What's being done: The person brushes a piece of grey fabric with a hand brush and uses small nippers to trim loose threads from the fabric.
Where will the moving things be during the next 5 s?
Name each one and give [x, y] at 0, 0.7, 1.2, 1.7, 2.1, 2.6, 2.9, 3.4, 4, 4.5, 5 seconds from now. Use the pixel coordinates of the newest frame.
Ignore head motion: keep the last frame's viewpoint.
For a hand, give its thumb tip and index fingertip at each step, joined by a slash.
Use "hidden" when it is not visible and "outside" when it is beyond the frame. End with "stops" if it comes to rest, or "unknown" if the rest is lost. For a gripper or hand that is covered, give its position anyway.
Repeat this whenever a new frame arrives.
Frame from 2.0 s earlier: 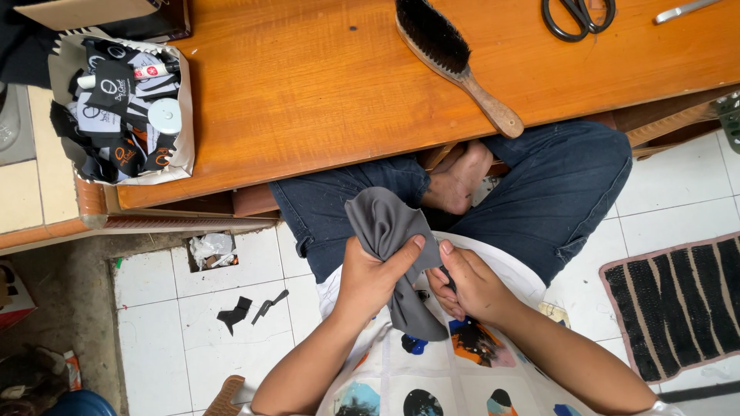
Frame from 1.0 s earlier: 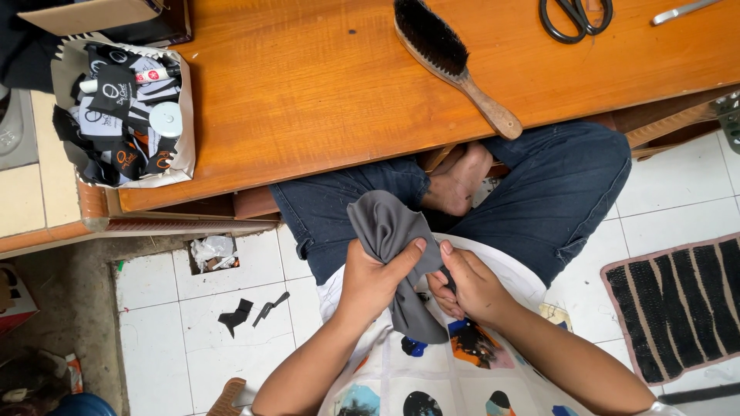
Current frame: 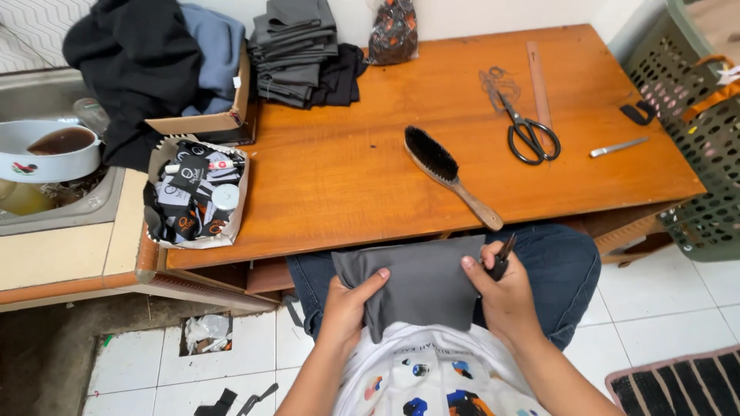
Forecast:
grey fabric piece: [414, 283] [339, 181] [404, 169] [462, 176] [451, 195] [401, 186] [399, 187] [404, 185] [381, 187] stops
wooden hand brush: [446, 174] [446, 159] [491, 156] [426, 180] [461, 162] [439, 172] [436, 166] [400, 170] [448, 137] stops
small black thread nippers: [503, 258] [521, 211] [532, 183] [463, 196] [489, 178] [473, 190] [469, 193] [434, 184] [482, 160] stops
left hand: [387, 271]/[380, 272] [285, 202]/[258, 166] [425, 248]/[407, 209] [400, 226]/[383, 198] [422, 240]/[412, 216] [375, 211]/[359, 181] [378, 221]/[347, 177] [378, 228]/[347, 181] [372, 336]/[377, 303] [404, 395]/[436, 372] [402, 303]/[408, 294]
right hand: [468, 259]/[490, 270] [449, 183]/[468, 172] [507, 185]/[514, 195] [449, 201]/[461, 207] [481, 182]/[497, 179] [468, 196]/[476, 193] [463, 205]/[473, 200] [427, 192]/[441, 192] [467, 156]/[476, 171] stops

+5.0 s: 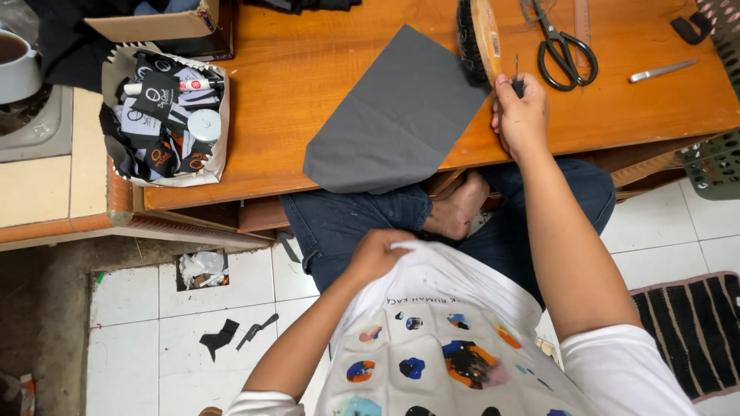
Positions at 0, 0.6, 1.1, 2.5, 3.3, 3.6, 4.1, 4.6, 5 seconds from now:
wooden hand brush: [483, 49] [487, 56] [474, 40] [434, 43] [462, 53] [458, 61] [455, 66] [543, 104] [521, 96]
small black thread nippers: [518, 82] [521, 83] [519, 81] [467, 61] [491, 89] [474, 93] [469, 99] [564, 147] [534, 144]
left hand: [411, 248]/[417, 240] [404, 280]/[439, 302] [386, 206]/[374, 169] [375, 194]/[354, 148] [376, 195]/[357, 145] [374, 196]/[355, 149] [372, 195]/[352, 149] [381, 126]/[384, 95] [403, 95]/[375, 69]
right hand: [500, 75]/[508, 94] [505, 73]/[508, 90] [499, 77]/[500, 92] [464, 72]/[474, 67] [498, 99]/[502, 92] [484, 101]/[484, 90] [484, 114]/[487, 104] [548, 149]/[557, 164] [516, 147]/[518, 148]

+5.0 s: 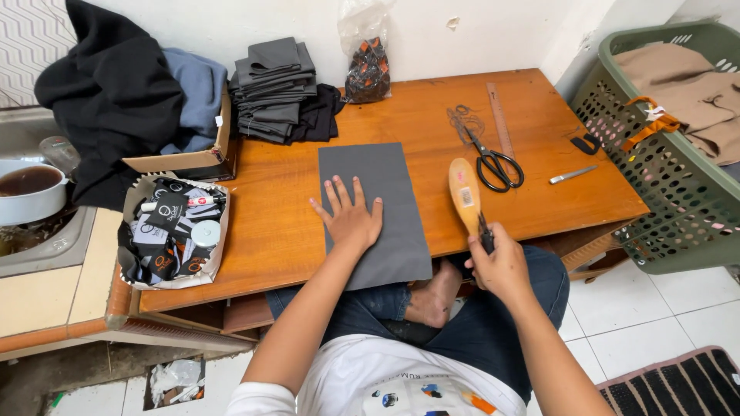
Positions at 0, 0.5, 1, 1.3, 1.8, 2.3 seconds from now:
grey fabric piece: [373, 214] [377, 208] [377, 207] [360, 212] [353, 212] [351, 215]
wooden hand brush: [467, 200] [443, 188] [446, 176] [460, 171] [450, 181] [454, 189]
small black thread nippers: [486, 236] [461, 214] [453, 205] [468, 209] [468, 223] [416, 245]
left hand: [377, 201]/[354, 182] [381, 207]/[357, 185] [381, 209]/[369, 183] [365, 227]/[358, 202] [392, 215]/[388, 192] [394, 219]/[381, 191]
right hand: [472, 239]/[474, 239] [450, 220]/[456, 213] [458, 215]/[459, 215] [490, 214]/[483, 216] [472, 220]/[479, 224] [406, 248]/[421, 244]

